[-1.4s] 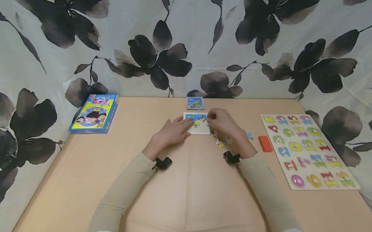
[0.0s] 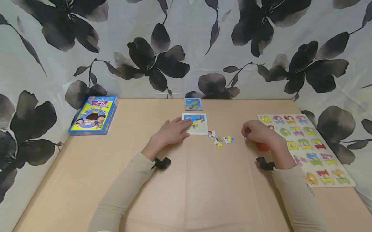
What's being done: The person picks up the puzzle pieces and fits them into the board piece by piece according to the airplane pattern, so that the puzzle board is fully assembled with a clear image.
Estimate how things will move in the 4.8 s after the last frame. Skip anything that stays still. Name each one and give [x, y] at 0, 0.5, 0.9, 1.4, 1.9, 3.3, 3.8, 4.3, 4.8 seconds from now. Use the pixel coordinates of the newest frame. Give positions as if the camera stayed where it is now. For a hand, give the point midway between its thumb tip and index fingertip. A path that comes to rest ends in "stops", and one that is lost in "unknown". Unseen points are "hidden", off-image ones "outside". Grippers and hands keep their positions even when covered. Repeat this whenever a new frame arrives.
blue and yellow puzzle piece: [247, 133] [237, 131] [222, 126] [211, 126] [205, 123] [197, 123] stops
right hand: [244, 138] [234, 131] [221, 124] [211, 121] [205, 120] [199, 122] stops

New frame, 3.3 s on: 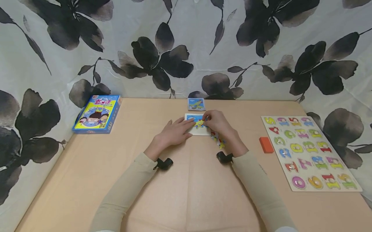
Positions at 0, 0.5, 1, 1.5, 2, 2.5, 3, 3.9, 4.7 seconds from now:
white and red puzzle piece: [214, 135] [214, 135] [214, 135] [214, 135] [213, 135] [213, 138] [208, 132] [197, 128] [191, 128]
right hand: [202, 122] [201, 123] [202, 122] [203, 122] [212, 134] [214, 137] [212, 132] [197, 128] [191, 127]

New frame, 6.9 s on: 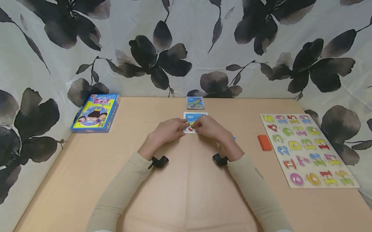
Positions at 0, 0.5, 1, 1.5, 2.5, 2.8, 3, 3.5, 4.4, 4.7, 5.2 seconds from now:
yellow and white puzzle piece: [220, 146] [220, 146] [220, 146] hidden hidden [211, 141] [211, 138] [210, 139] [195, 126] stops
right hand: [193, 129] [195, 130] [211, 140] [217, 147] [218, 148] [211, 144] [211, 140] [209, 141] [196, 124] stops

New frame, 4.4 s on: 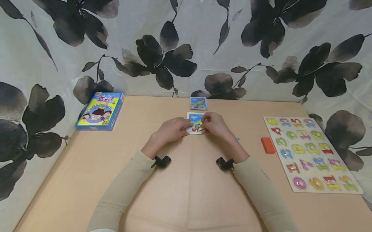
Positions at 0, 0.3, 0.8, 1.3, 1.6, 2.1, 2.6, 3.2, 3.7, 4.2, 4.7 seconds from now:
yellow, blue and white puzzle piece: [238, 139] [238, 139] [238, 139] [238, 139] [238, 139] [238, 139] hidden hidden [234, 140] [231, 137] [227, 133]
right hand: [200, 125] [200, 127] [200, 127] [200, 128] [201, 128] [202, 128] [205, 129] [223, 135] [235, 141] [230, 138] [227, 130]

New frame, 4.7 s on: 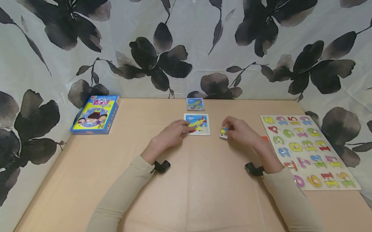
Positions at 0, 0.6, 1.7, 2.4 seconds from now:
yellow, blue and white puzzle piece: [224, 133] [216, 127] [203, 128] [203, 129]
right hand: [223, 130] [215, 124] [203, 127] [204, 128]

